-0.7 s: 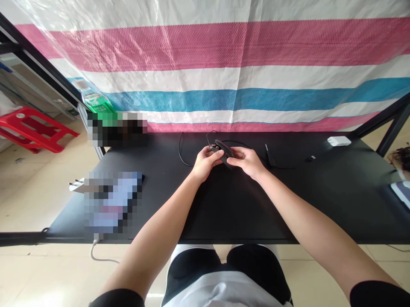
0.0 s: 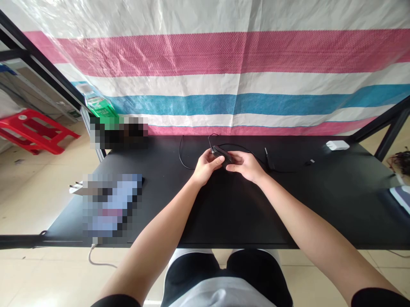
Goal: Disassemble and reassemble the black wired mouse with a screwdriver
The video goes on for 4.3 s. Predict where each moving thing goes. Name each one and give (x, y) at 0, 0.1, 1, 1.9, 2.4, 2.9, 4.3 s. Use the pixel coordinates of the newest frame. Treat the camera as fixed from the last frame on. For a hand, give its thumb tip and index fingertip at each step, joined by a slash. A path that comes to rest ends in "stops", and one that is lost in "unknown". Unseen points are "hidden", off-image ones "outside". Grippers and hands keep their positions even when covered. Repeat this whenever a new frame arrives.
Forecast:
left hand: (225, 157)/(220, 151) (224, 157)/(219, 151) (225, 161)/(218, 149) (207, 145)/(211, 150) (210, 144)/(213, 151) (210, 145)/(212, 151) (218, 150)/(218, 150)
right hand: (224, 169)/(224, 154) (224, 170)/(224, 153) (222, 173)/(222, 151) (231, 158)/(231, 160) (234, 160)/(230, 158) (234, 160)/(230, 159) (232, 153)/(232, 148)

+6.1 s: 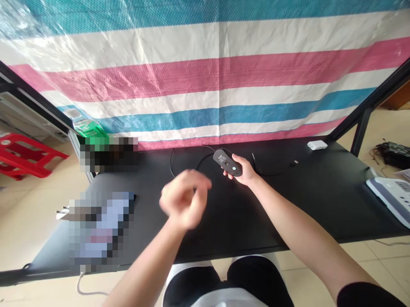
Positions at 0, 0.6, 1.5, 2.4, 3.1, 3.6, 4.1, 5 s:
black wired mouse: (227, 163) (224, 167) (216, 165) (219, 171) (220, 172) (218, 170) (212, 165) (210, 167)
left hand: (207, 172)/(207, 172) (218, 166)/(214, 166) (209, 161)/(207, 158) (200, 159)/(195, 158) (205, 175)/(213, 166) (215, 175)/(215, 163) (211, 171)/(206, 160) (211, 170)/(205, 160)
right hand: (231, 154)/(225, 161) (227, 157)/(224, 166) (225, 165)/(225, 154) (217, 182)/(216, 165) (222, 181)/(218, 165) (228, 160)/(224, 162) (239, 159)/(235, 159) (236, 158)/(235, 162)

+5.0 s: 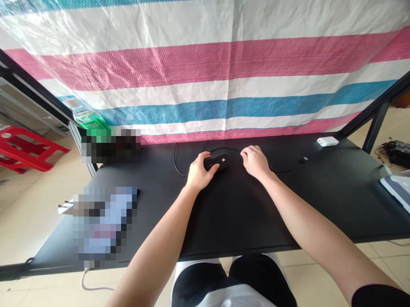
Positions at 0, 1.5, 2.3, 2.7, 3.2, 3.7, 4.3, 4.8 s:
right hand: (242, 153)/(241, 158) (231, 161)/(231, 164) (230, 162)/(231, 166) (229, 162)/(230, 164) (230, 162)/(224, 158) (229, 163)/(225, 158) (230, 157)/(230, 154) (241, 150)/(239, 151)

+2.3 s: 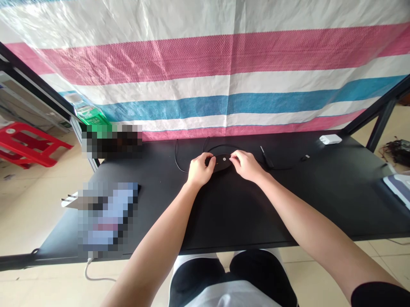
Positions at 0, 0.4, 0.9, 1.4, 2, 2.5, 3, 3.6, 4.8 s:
black wired mouse: (218, 163) (218, 163) (219, 163) (220, 164) (221, 161) (217, 157) (215, 157) (211, 154) (209, 152)
black-handled screwdriver: (265, 157) (265, 157) (265, 157) (265, 157) (265, 157) (265, 156) (265, 155) (266, 145) (252, 139)
left hand: (214, 158)/(214, 158) (214, 158)/(214, 157) (215, 158)/(214, 155) (217, 159)/(213, 155) (219, 160)/(217, 155) (215, 155)/(212, 153) (214, 155)/(210, 153) (211, 153)/(206, 150) (209, 152)/(202, 147)
right hand: (231, 159)/(231, 163) (230, 159)/(231, 161) (230, 159)/(224, 155) (230, 160)/(225, 155) (231, 153)/(230, 151) (242, 147)/(239, 148) (258, 151)/(264, 150) (262, 141)/(263, 142) (249, 140)/(249, 138)

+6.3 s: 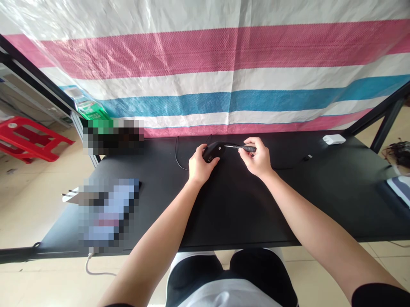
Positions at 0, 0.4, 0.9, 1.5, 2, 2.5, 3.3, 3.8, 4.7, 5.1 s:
right hand: (239, 149)/(243, 147) (238, 146)/(243, 151) (237, 149)/(238, 149) (238, 150)/(241, 148) (241, 144)/(242, 158) (239, 146)/(241, 150) (237, 148)/(238, 149) (240, 145)/(240, 158) (239, 147)/(238, 154) (238, 146)/(239, 150)

